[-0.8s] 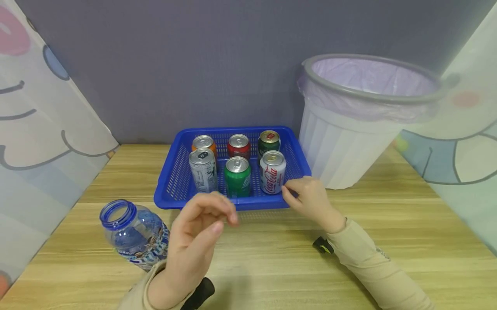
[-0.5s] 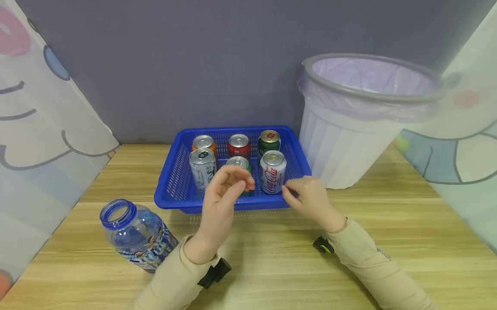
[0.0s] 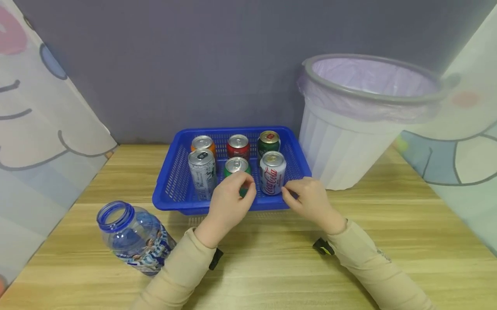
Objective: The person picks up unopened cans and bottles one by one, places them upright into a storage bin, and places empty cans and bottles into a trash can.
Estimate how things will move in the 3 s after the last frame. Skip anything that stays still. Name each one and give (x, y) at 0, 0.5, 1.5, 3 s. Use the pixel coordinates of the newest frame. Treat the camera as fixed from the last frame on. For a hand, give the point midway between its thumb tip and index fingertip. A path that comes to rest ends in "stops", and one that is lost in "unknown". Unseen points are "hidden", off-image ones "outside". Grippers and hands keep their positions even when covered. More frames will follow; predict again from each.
left hand: (253, 186) (251, 201) (250, 203) unknown
right hand: (290, 195) (289, 196) (301, 171) unknown

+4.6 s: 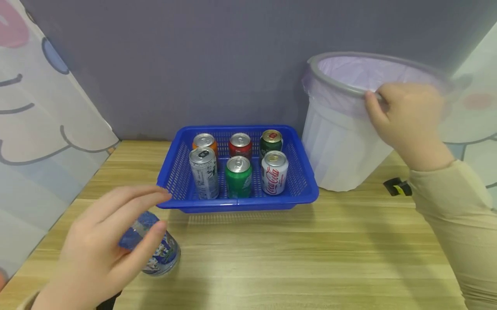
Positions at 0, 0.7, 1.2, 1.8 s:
left hand: (159, 216) (134, 194) (142, 210) unknown

